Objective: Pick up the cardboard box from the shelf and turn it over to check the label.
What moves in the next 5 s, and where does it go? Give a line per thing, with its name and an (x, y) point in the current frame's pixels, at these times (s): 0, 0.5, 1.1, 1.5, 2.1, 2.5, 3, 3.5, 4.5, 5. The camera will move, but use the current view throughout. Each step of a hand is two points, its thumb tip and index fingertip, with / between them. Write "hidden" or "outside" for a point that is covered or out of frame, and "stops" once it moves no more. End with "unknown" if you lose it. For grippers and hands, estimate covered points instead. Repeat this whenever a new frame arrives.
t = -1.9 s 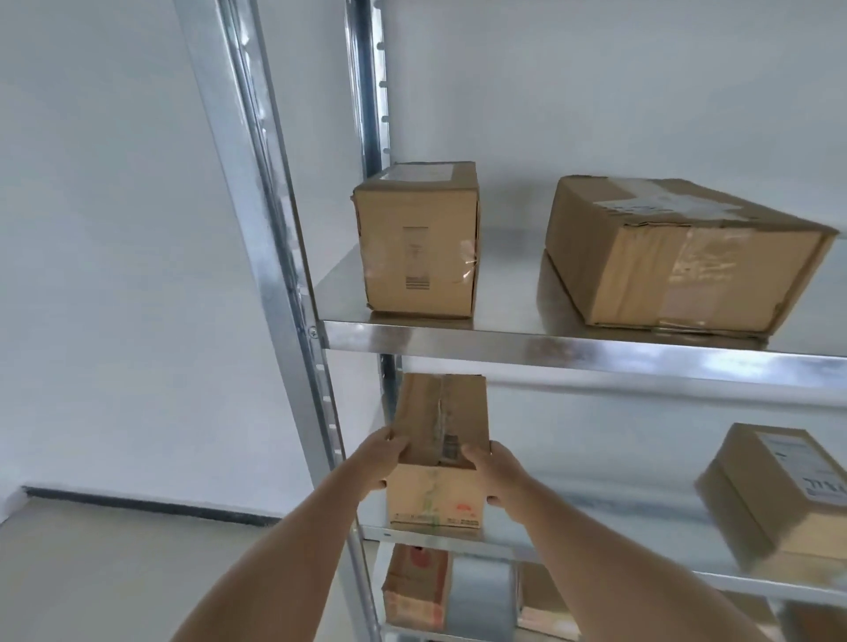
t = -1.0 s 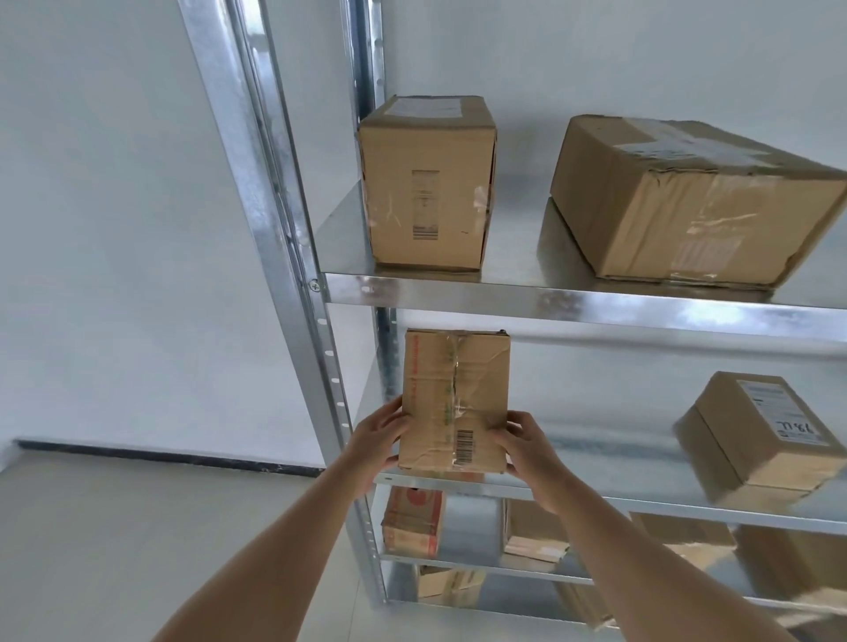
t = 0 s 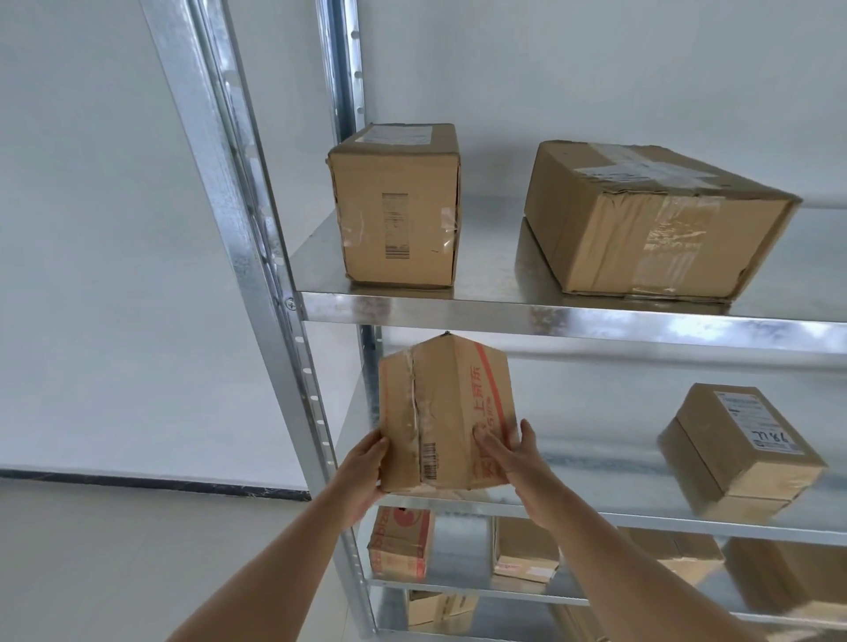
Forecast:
cardboard box with red arc and Chinese print: (446, 413) (460, 414) (436, 416) (436, 415) (434, 415) (439, 408) (452, 415) (445, 414) (424, 421) (425, 401)
left hand: (384, 439)/(395, 428) (414, 411)/(421, 412) (411, 445)/(411, 428) (410, 444)/(410, 426) (403, 442)/(408, 429) (390, 443)/(400, 433) (409, 421)/(415, 405) (418, 438)/(409, 406) (394, 450)/(389, 429) (395, 421)/(389, 409)
right hand: (469, 430)/(504, 418) (473, 455)/(504, 430) (457, 444)/(471, 424) (458, 442)/(472, 423) (483, 427)/(467, 434) (474, 426)/(519, 414) (465, 442)/(498, 428) (452, 447)/(470, 434) (433, 446)/(452, 435) (432, 423)/(464, 420)

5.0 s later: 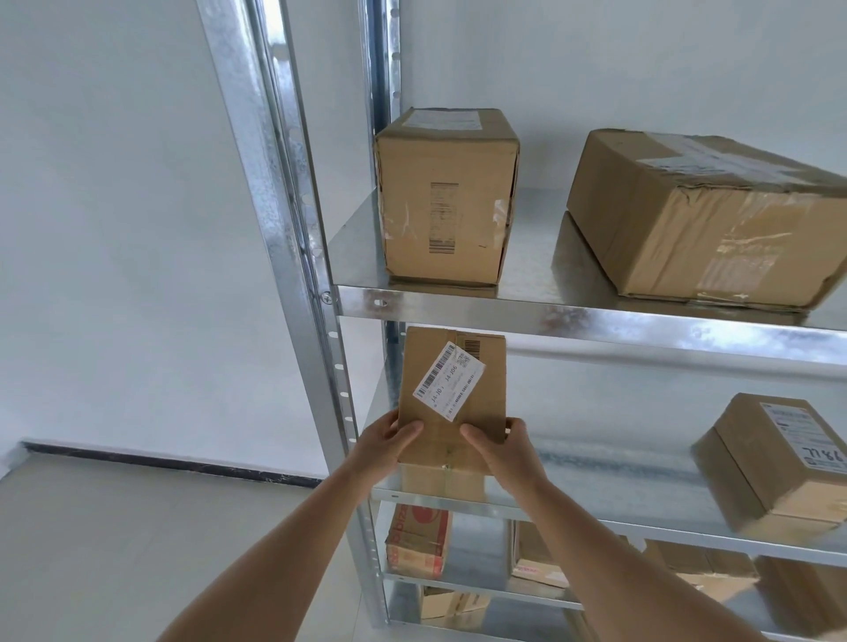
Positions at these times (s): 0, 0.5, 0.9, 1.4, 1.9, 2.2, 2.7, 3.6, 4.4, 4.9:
left hand: (424, 421)/(417, 408) (410, 400)/(417, 400) (409, 401)/(416, 399) (409, 402)/(414, 398) (408, 402)/(387, 408) (428, 480)/(391, 448) (445, 613)/(420, 541) (419, 541)/(400, 512) (405, 525)/(397, 515) (411, 531)/(407, 514)
right hand: (461, 424)/(493, 422) (467, 408)/(470, 417) (463, 408)/(467, 417) (464, 408)/(468, 416) (476, 411)/(512, 405) (469, 497)/(504, 451) (469, 605)/(491, 546) (432, 543)/(457, 524) (435, 527)/(433, 525) (447, 540)/(446, 524)

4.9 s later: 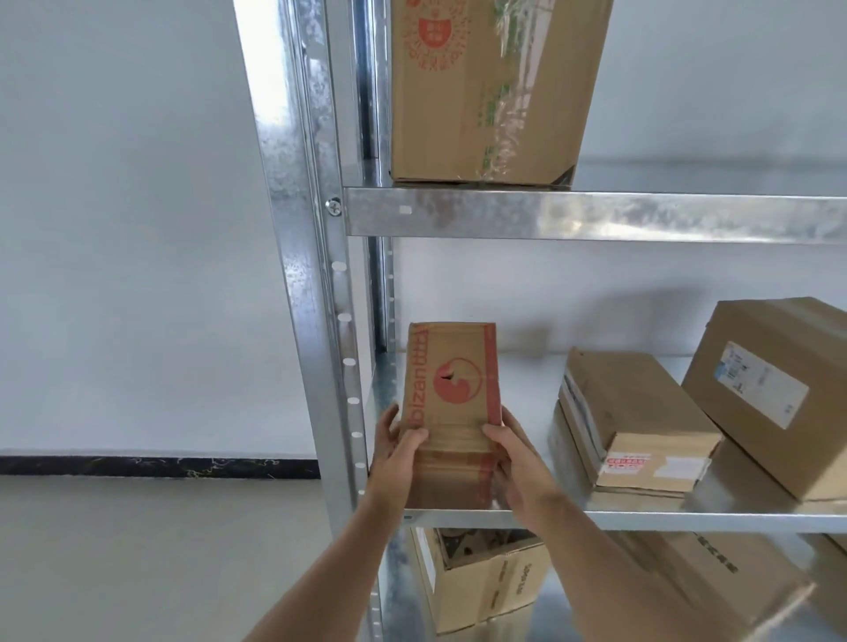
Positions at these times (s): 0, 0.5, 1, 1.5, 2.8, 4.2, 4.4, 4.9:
left hand: (420, 428)/(410, 406) (411, 434)/(419, 421) (412, 431)/(422, 419) (424, 431)/(415, 413) (456, 438)/(442, 412) (411, 429)/(429, 425) (405, 426)/(426, 418) (407, 428)/(427, 417)
right hand: (483, 431)/(477, 410) (496, 450)/(488, 414) (496, 451)/(489, 413) (518, 434)/(504, 419) (505, 429)/(476, 421) (497, 442)/(496, 425) stops

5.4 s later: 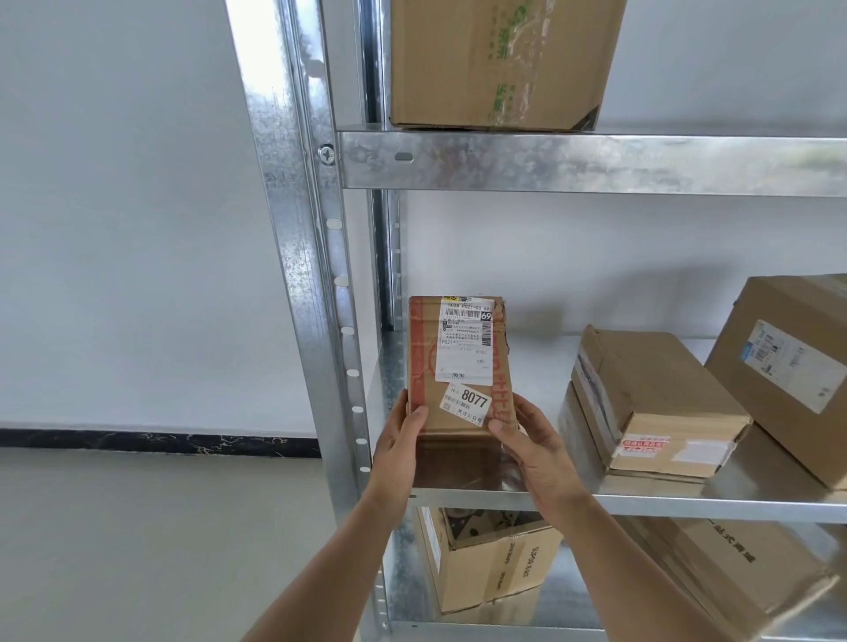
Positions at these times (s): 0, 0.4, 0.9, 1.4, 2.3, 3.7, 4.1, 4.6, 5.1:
small red-edged bibizan cardboard box: (459, 369) (457, 387) (455, 392) stops
small cardboard box with white tape and handwritten label: (658, 402) (658, 402) (658, 402) (658, 402) (658, 402) (654, 379) (653, 378) (649, 365) (654, 369)
left hand: (428, 400)/(424, 385) (420, 396)/(423, 396) (411, 398)/(413, 401) (420, 379)/(392, 363) (684, 387)/(658, 337) (662, 445)/(622, 406) (659, 444)/(622, 405) (651, 430)/(621, 407) (630, 410)/(598, 396)
right hand: (492, 427)/(496, 396) (485, 421)/(492, 399) (480, 420)/(494, 409) (511, 383)/(528, 360) (746, 389)/(725, 338) (722, 446)/(694, 418) (724, 441)/(696, 416) (746, 410)/(710, 392) (731, 428)/(710, 406)

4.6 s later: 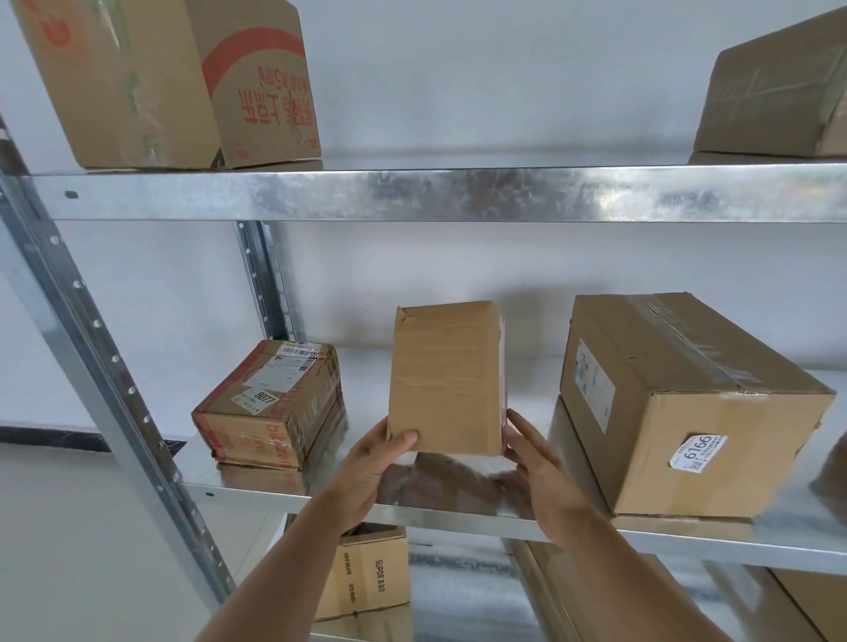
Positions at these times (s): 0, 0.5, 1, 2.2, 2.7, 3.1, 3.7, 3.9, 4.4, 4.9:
small cardboard box with white tape and handwritten label: (447, 379) (456, 383) (457, 388) (453, 380) (455, 374) (451, 386) (452, 386) (451, 386) (456, 384) (452, 412)
left hand: (418, 440)/(419, 419) (404, 420)/(400, 407) (439, 436)/(433, 405) (427, 428)/(431, 420) (395, 426)/(396, 419) (415, 422)/(420, 420) (415, 422)/(424, 419) (416, 422)/(425, 420) (441, 449)/(419, 405) (423, 454)/(419, 431)
right hand: (505, 424)/(495, 407) (505, 442)/(496, 420) (502, 443)/(492, 425) (492, 439)/(502, 414) (499, 438)/(493, 418) (489, 451)/(488, 424) (489, 449)/(488, 426) (490, 449)/(489, 427) (483, 446)/(487, 413) (477, 459)/(486, 434)

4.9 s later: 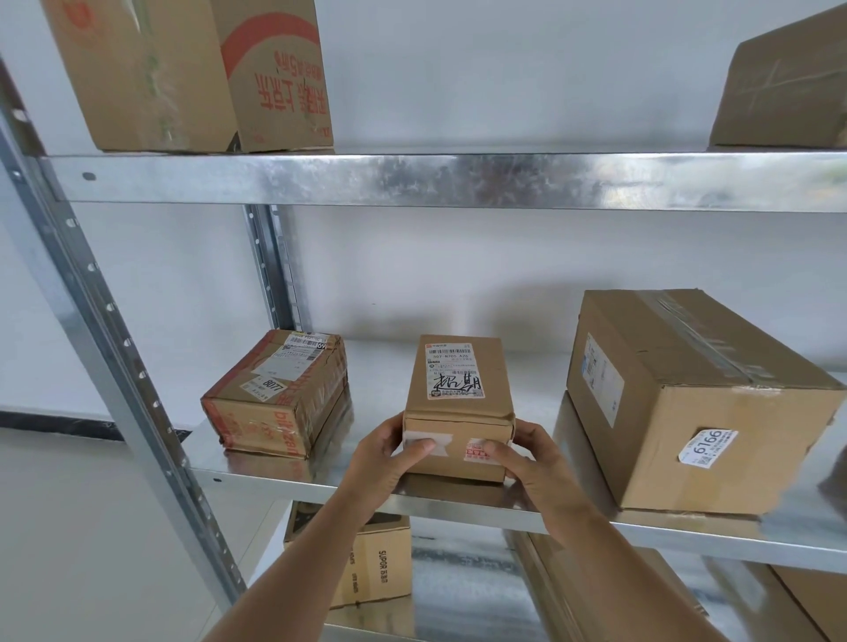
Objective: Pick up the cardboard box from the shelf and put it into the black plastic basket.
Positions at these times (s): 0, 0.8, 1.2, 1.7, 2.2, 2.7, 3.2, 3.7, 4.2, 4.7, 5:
small cardboard box with white tape and handwritten label: (459, 404) (461, 402) (460, 399) (484, 430) hidden hidden hidden hidden hidden hidden hidden
left hand: (430, 445)/(426, 422) (421, 369)/(428, 380) (418, 377)/(441, 384) (396, 390)/(439, 420) unknown
right hand: (484, 450)/(493, 426) (502, 374)/(487, 388) (504, 379)/(482, 388) (570, 385)/(528, 402) unknown

